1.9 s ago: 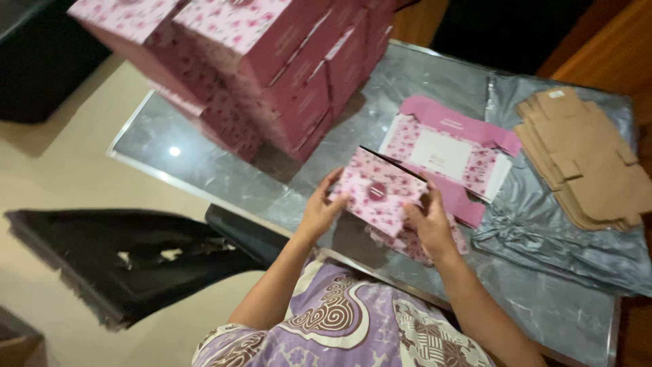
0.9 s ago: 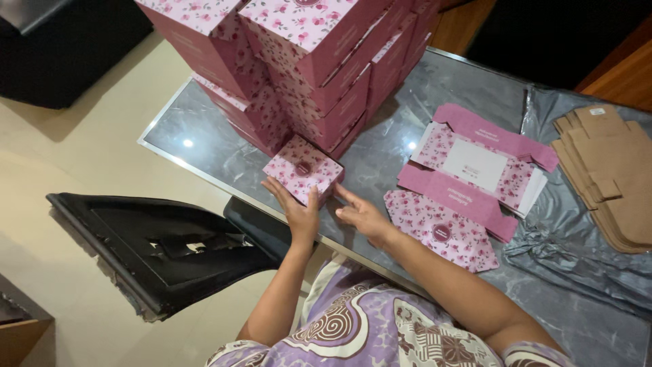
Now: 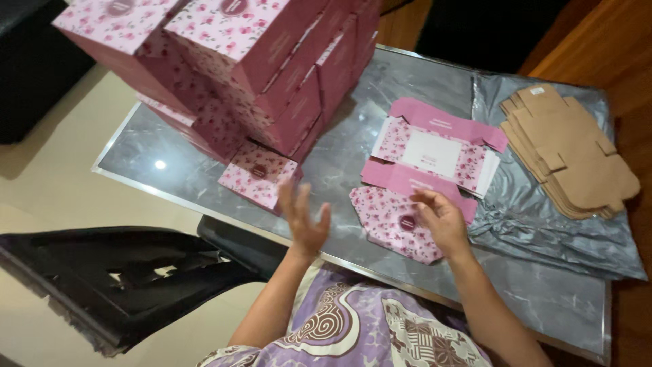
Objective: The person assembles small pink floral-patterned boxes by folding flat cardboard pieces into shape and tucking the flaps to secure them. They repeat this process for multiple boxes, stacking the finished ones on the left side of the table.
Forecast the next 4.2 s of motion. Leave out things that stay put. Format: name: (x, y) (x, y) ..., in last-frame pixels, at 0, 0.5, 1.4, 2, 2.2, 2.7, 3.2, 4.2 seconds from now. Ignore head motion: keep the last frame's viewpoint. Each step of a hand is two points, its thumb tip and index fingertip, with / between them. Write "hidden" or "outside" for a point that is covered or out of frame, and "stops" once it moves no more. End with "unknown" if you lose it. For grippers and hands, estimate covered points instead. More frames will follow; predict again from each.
pink floral cardboard box blank: (426, 173) (416, 173) (422, 175) (424, 173) (443, 164) (500, 127) (433, 151) (429, 149)
left hand: (327, 204)/(305, 186) (379, 250)/(391, 199) (378, 238)/(396, 209) (406, 217)/(409, 202) (406, 200)/(395, 169) (418, 200)/(408, 167) (387, 189)/(380, 157) (398, 215)/(391, 209)
right hand: (419, 206)/(415, 191) (401, 252)/(406, 213) (409, 255)/(414, 233) (425, 226)/(427, 223) (489, 201)/(487, 205) (498, 206)/(504, 201) (442, 227)/(484, 211) (421, 218)/(433, 220)

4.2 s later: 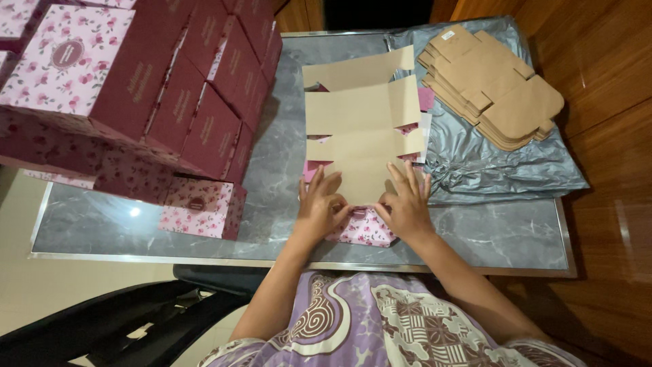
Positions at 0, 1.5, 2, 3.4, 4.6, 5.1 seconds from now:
pink floral cardboard box blank: (363, 138) (361, 129) (362, 131) (362, 135) (368, 176) (370, 174)
left hand: (351, 211)/(343, 207) (371, 225)/(363, 181) (370, 216)/(364, 178) (345, 165)/(338, 139) (327, 165)/(319, 137) (344, 149)/(347, 138)
right hand: (374, 208)/(386, 206) (374, 219)/(385, 179) (378, 209)/(383, 178) (370, 162)/(373, 141) (407, 156)/(411, 133) (384, 148)/(380, 136)

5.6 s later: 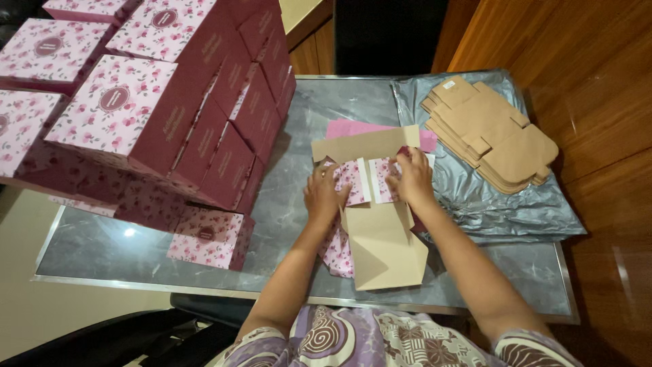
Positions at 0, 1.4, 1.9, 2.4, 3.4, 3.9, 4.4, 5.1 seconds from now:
pink floral cardboard box blank: (375, 204) (378, 207) (372, 210) (376, 208) (385, 212) (386, 209) (396, 210) (403, 212)
left hand: (349, 189)/(336, 167) (370, 176)/(339, 140) (339, 165)/(319, 135) (328, 179)/(336, 148) (330, 208)/(348, 183) (330, 197)/(339, 181) (336, 187)/(348, 174) (378, 229)/(374, 189)
right hand: (387, 179)/(394, 162) (386, 178)/(380, 149) (367, 236)/(366, 198) (372, 226)/(372, 187) (384, 195)/(381, 165) (382, 204)/(377, 170) (377, 191)/(374, 176) (399, 185)/(397, 163)

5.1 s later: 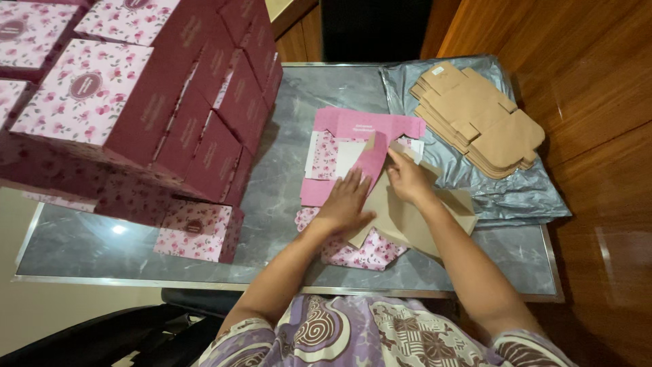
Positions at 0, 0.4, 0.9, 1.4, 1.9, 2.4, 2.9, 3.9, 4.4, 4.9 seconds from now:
pink floral cardboard box blank: (397, 199) (389, 186) (411, 197) (385, 195) (396, 198) (389, 194) (390, 189) (378, 171) (378, 168) (379, 158)
left hand: (373, 216)/(367, 176) (340, 177)/(348, 145) (386, 207)/(389, 159) (315, 191)/(317, 160) (347, 223)/(349, 188) (340, 214)/(346, 203) (336, 207)/(340, 185) (300, 200)/(310, 180) (305, 163)/(325, 163) (331, 211)/(347, 180)
right hand: (393, 171)/(390, 149) (396, 217)/(390, 205) (391, 227)/(385, 202) (460, 210)/(490, 183) (439, 209)/(457, 170) (439, 210)/(469, 166) (448, 198)/(470, 153) (404, 209)/(407, 210) (411, 190)/(413, 192) (415, 218)/(408, 184)

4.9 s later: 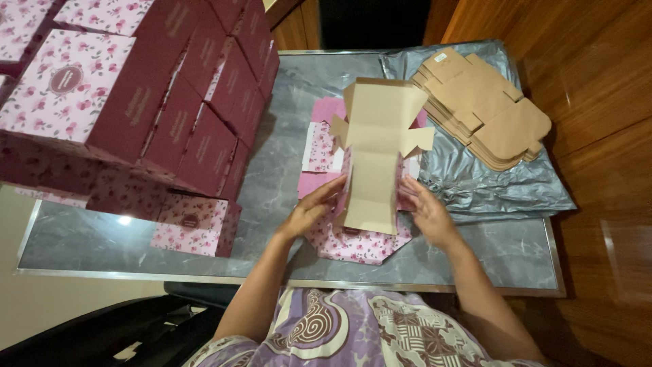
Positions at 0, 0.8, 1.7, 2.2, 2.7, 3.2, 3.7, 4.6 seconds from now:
pink floral cardboard box blank: (375, 155) (391, 147) (386, 152) (382, 153) (381, 152) (366, 158) (333, 172) (337, 171)
left hand: (326, 209)/(342, 178) (366, 191)/(369, 166) (379, 171)/(372, 170) (378, 173)/(372, 173) (376, 181)/(376, 183) (357, 187)/(353, 177) (359, 168)/(369, 181) (372, 176)/(383, 197)
right hand: (412, 216)/(405, 182) (376, 233)/(382, 206) (409, 203)/(415, 201) (411, 199)/(418, 196) (398, 201)/(403, 192) (429, 174)/(439, 153) (395, 206)/(386, 202) (388, 210)/(387, 200)

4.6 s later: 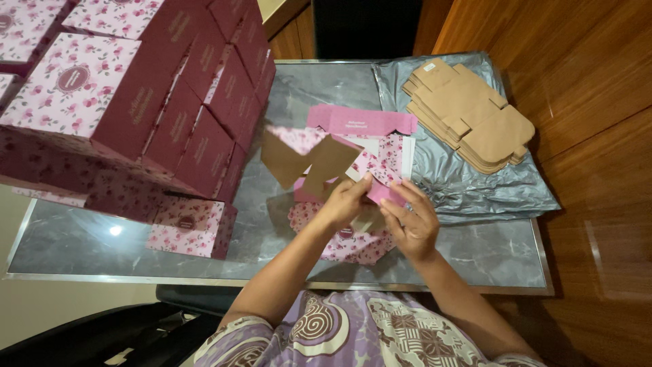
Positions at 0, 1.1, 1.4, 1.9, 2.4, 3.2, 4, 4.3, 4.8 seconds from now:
pink floral cardboard box blank: (334, 171) (370, 156) (378, 163) (381, 155) (370, 145) (420, 177) (389, 166) stops
left hand: (368, 177)/(378, 197) (357, 191)/(356, 186) (364, 189)/(359, 182) (376, 201)/(374, 185) (367, 198)/(368, 190) (363, 174)/(382, 152) (362, 174)/(377, 177) (366, 181)/(382, 182) (368, 193)/(381, 193)
right hand: (384, 208)/(383, 199) (400, 175)/(404, 149) (397, 179)/(404, 162) (400, 189)/(397, 181) (386, 203)/(383, 184) (372, 217)/(385, 192) (423, 180)/(420, 176) (407, 183)/(412, 178) (396, 185)/(397, 168)

